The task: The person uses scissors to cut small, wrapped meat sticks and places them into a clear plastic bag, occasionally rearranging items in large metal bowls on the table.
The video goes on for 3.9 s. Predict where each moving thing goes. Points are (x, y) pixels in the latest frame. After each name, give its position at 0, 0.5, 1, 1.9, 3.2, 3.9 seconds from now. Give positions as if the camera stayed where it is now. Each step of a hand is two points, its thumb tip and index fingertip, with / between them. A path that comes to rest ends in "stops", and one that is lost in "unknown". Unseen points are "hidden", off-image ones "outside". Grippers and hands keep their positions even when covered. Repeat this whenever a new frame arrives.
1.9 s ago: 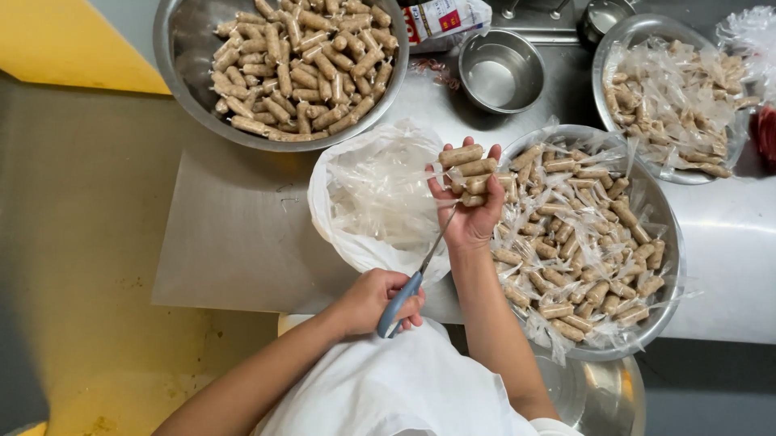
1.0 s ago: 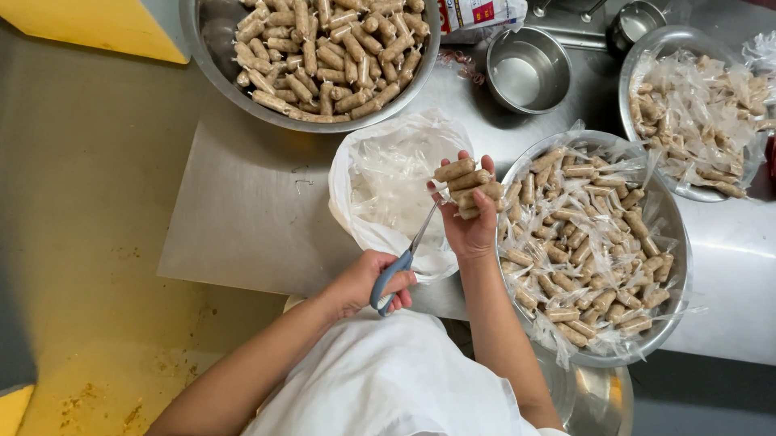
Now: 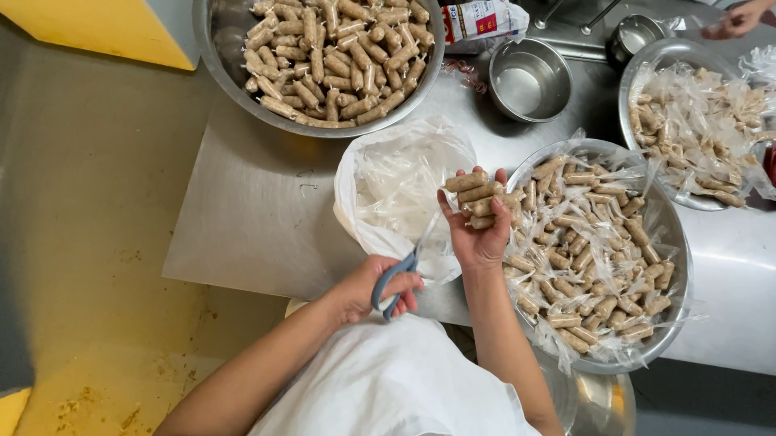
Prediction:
blue-handled scissors: (410, 260) (406, 266) (307, 169) (318, 176) (423, 255) (408, 267)
bunch of wrapped meat sticks: hidden hidden hidden hidden (666, 314) (687, 305)
left hand: (419, 278)/(419, 287) (414, 282)/(413, 293) (333, 189)/(304, 161) (333, 202)/(318, 170) (414, 271)/(425, 239) (395, 281)/(408, 254)
right hand: (495, 199)/(504, 173) (478, 195)/(491, 170) (461, 253)/(482, 247) (510, 265)/(514, 249) (657, 312)/(664, 310) (671, 306)/(696, 286)

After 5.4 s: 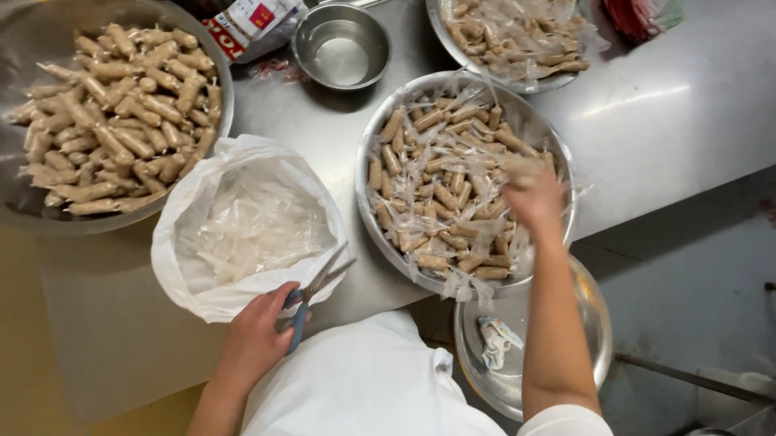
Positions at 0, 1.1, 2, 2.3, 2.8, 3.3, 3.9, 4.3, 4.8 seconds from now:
blue-handled scissors: (304, 297) (260, 307) (251, 307) (258, 304) (258, 308) (232, 334) (265, 310) stops
bunch of wrapped meat sticks: (523, 173) (307, 223) (289, 234) (288, 238) (274, 251) (292, 166) (294, 185) (287, 193) (270, 206)
left hand: (303, 321)/(299, 288) (270, 335)/(264, 327) (264, 332)/(265, 334) (273, 328)/(275, 328) (268, 337)/(270, 333) (244, 362)/(261, 362) (280, 329)/(292, 333) (287, 338)/(291, 333) (281, 337)/(284, 330)
right hand: (510, 188)/(513, 173) (304, 250)/(300, 220) (298, 232)/(292, 222) (295, 235)/(285, 224) (279, 237)/(256, 238) (287, 165)/(289, 166) (288, 184)/(279, 167) (296, 198)/(282, 151) (287, 206)/(264, 160)

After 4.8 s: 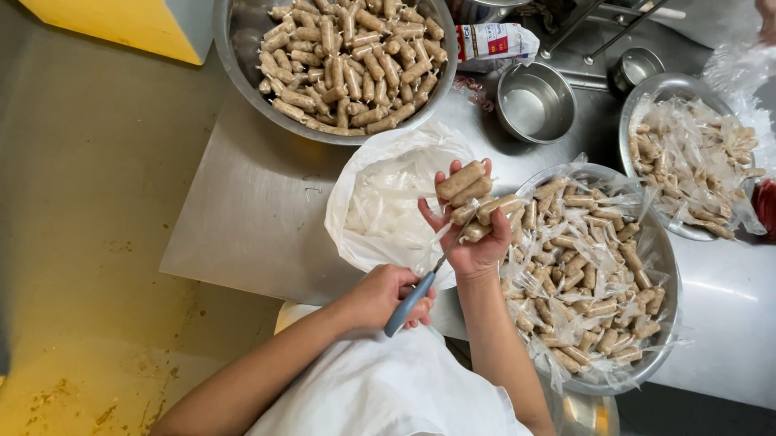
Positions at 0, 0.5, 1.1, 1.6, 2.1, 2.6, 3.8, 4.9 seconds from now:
blue-handled scissors: (428, 277) (423, 273) (416, 272) (417, 270) (412, 268) (396, 274) (440, 270) (483, 287)
bunch of wrapped meat sticks: (475, 201) (455, 204) (474, 197) (474, 203) (474, 206) (471, 152) hidden hidden
bunch of wrapped meat sticks: hidden hidden hidden hidden hidden hidden (611, 238) (716, 331)
left hand: (433, 309)/(430, 304) (429, 306)/(426, 302) (424, 295)/(425, 302) (425, 296)/(426, 301) (420, 288)/(419, 297) (406, 289)/(404, 298) (448, 288)/(446, 296) (492, 305)/(487, 309)
right hand: (501, 211)/(488, 163) (484, 210)/(466, 162) (493, 200)/(502, 164) (493, 207)/(500, 170) (492, 207)/(500, 173) (500, 151)/(498, 126) (589, 247)/(600, 230) (711, 321)/(711, 302)

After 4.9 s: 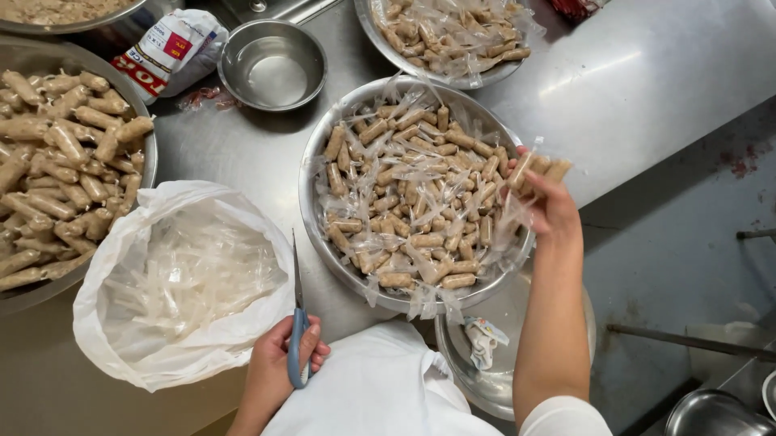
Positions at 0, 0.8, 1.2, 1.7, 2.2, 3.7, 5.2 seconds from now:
blue-handled scissors: (299, 314) (282, 310) (264, 319) (212, 359) (206, 353) (209, 376) (171, 383)
bunch of wrapped meat sticks: (535, 177) (455, 137) (461, 134) (410, 137) (262, 243) (216, 296) (232, 279)
left hand: (316, 325)/(323, 328) (300, 324)/(301, 321) (283, 335)/(282, 339) (228, 385)/(229, 376) (216, 390)/(214, 375) (221, 416)/(205, 412) (183, 405)/(196, 403)
right hand: (523, 173)/(519, 152) (457, 152)/(460, 131) (449, 148)/(461, 132) (394, 146)/(417, 133) (261, 270)/(239, 229) (236, 307)/(180, 267) (246, 272)/(204, 253)

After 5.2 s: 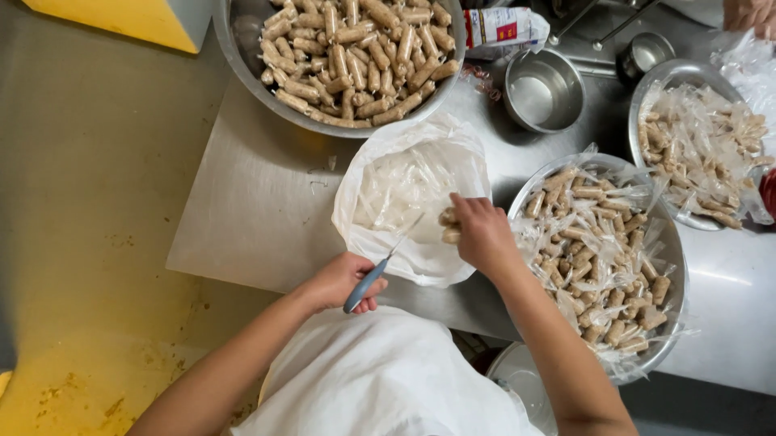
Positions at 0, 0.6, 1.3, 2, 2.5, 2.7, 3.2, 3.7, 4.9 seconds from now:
blue-handled scissors: (382, 264) (443, 286) (434, 278) (426, 274) (431, 269) (426, 266) (428, 278) (419, 269) (341, 142)
bunch of wrapped meat sticks: (452, 225) (505, 183) (505, 193) (506, 202) (492, 208) (490, 210) (509, 205) (488, 208) hidden
left hand: (385, 286)/(382, 290) (447, 314)/(444, 326) (444, 306)/(442, 313) (435, 294)/(435, 307) (439, 292)/(441, 300) (435, 285)/(436, 296) (438, 305)/(438, 313) (426, 290)/(424, 301) (364, 163)/(351, 139)
right hand: (463, 228)/(453, 194) (496, 184)/(499, 155) (507, 191)/(500, 166) (515, 198)/(505, 189) (502, 210)/(492, 189) (499, 208)/(492, 191) (521, 201)/(511, 211) (496, 203)/(489, 195) (469, 216)/(462, 199)

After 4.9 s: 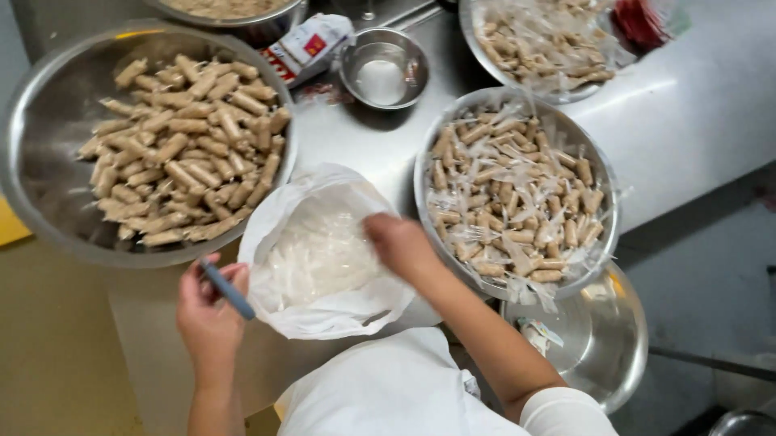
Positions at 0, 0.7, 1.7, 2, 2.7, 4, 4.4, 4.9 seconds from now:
blue-handled scissors: (209, 270) (303, 277) (372, 281) (389, 274) (356, 306) (341, 332) (339, 344) (330, 334)
bunch of wrapped meat sticks: hidden (590, 186) (568, 180) (569, 168) (515, 145) (368, 258) (358, 258) (362, 272)
left hand: (244, 272)/(218, 258) (330, 281)/(309, 266) (379, 296)/(368, 274) (392, 288)/(384, 265) (369, 323)/(352, 303) (353, 359)/(344, 356) (342, 376)/(332, 362) (330, 370)/(310, 346)
right hand: (378, 236)/(362, 227) (581, 199)/(586, 186) (559, 191)/(563, 179) (571, 183)/(569, 159) (517, 162)/(512, 133) (373, 288)/(360, 256) (358, 284)/(347, 259) (364, 297)/(354, 272)

